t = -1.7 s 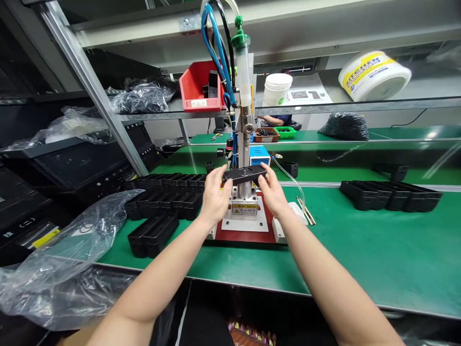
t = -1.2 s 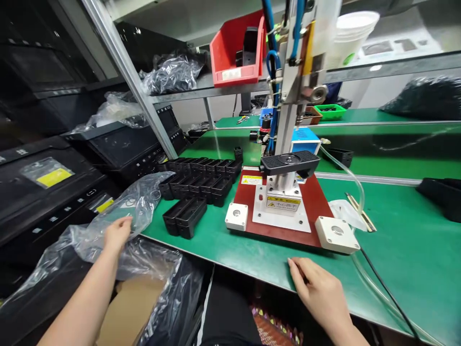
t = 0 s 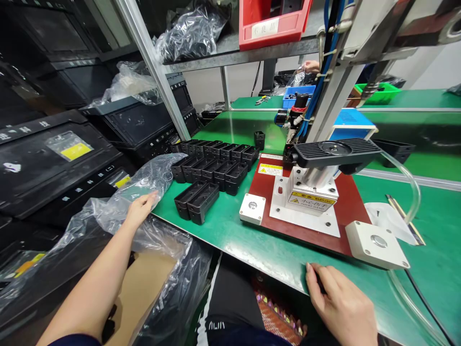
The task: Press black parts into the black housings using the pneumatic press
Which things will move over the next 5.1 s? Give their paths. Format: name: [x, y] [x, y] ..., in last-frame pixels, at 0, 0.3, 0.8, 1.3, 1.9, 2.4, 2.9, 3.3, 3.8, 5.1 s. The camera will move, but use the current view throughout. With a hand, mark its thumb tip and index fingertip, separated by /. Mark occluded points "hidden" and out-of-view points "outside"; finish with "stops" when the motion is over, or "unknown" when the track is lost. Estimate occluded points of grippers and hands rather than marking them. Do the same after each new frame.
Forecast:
bunch of black rubber rings: hidden hidden hidden hidden [154, 192] [270, 244] [258, 240] stops
single black rubber ring: hidden hidden hidden hidden hidden hidden [252, 238] [280, 269] [284, 273] hidden
left hand: [154, 197]/[157, 195] [159, 187]/[146, 175] [149, 185]/[142, 170] [166, 186]/[161, 188] [149, 191]/[147, 193] [273, 253]/[273, 257] [251, 238]/[260, 234] [272, 262]/[287, 259] [277, 269]/[287, 257] [249, 232]/[255, 229]
right hand: [308, 268]/[313, 273] [308, 268]/[312, 272] [308, 269]/[312, 273] [309, 269]/[314, 276] [309, 269]/[313, 276] [312, 271]/[313, 280] [310, 271]/[313, 279] [306, 293]/[300, 275] [308, 291]/[301, 289] [315, 166]/[318, 146]

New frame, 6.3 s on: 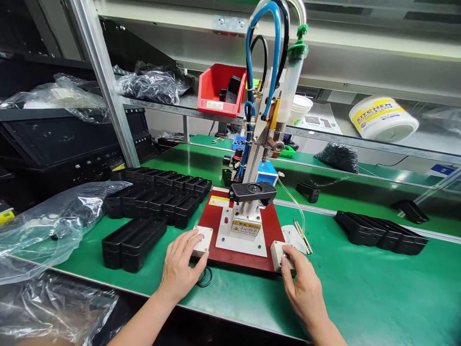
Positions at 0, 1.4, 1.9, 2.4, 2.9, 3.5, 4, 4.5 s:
right hand: [283, 263]/[284, 248] [297, 260]/[294, 253] stops

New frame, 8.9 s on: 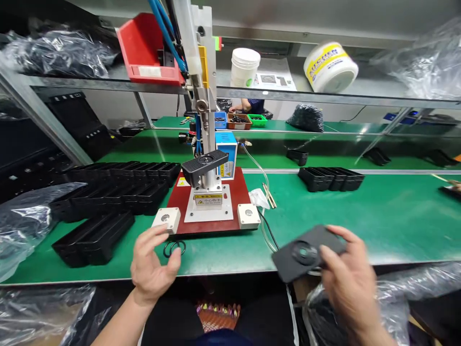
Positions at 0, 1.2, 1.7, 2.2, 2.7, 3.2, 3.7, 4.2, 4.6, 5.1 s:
black ribbed housing: [205, 165] [205, 165] [208, 160] [207, 161] [209, 161] [209, 161] [209, 161] [210, 157] [207, 158] [214, 215]
flat black cover plate: hidden [205, 168] [205, 155] [205, 155] [206, 150] [207, 150] [207, 151] [208, 148] [204, 147] [211, 209]
left hand: [179, 245]/[170, 234] [205, 176]/[197, 167] [198, 154]/[202, 156] [198, 155]/[202, 161] [190, 152]/[197, 162] [188, 147]/[200, 145] [188, 147]/[200, 146] [186, 146]/[198, 145] [180, 149]/[192, 145] [217, 232]/[222, 201]

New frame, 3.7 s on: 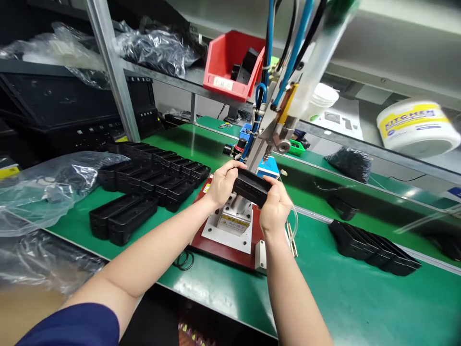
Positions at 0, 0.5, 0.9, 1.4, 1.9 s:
black ribbed housing: [251, 189] [254, 186] [253, 190] [254, 272] [247, 301]
flat black cover plate: [253, 179] [255, 176] [254, 178] [254, 262] [250, 291]
left hand: [236, 169]/[246, 170] [233, 166]/[245, 168] [230, 171]/[242, 170] [252, 293]/[265, 253] [246, 301]/[248, 282]
right hand: [276, 186]/[263, 178] [278, 179]/[262, 175] [280, 183]/[264, 176] [283, 269]/[263, 251] [255, 279]/[249, 284]

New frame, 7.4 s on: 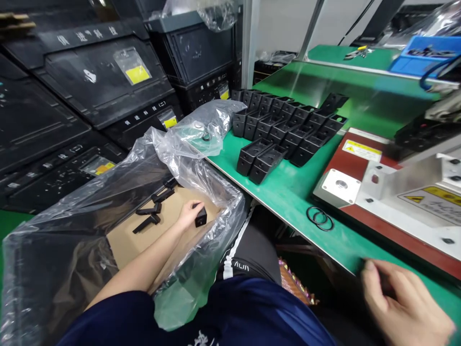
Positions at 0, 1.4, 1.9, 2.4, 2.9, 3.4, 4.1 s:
black ribbed housing: [200, 215] outside outside outside outside outside outside

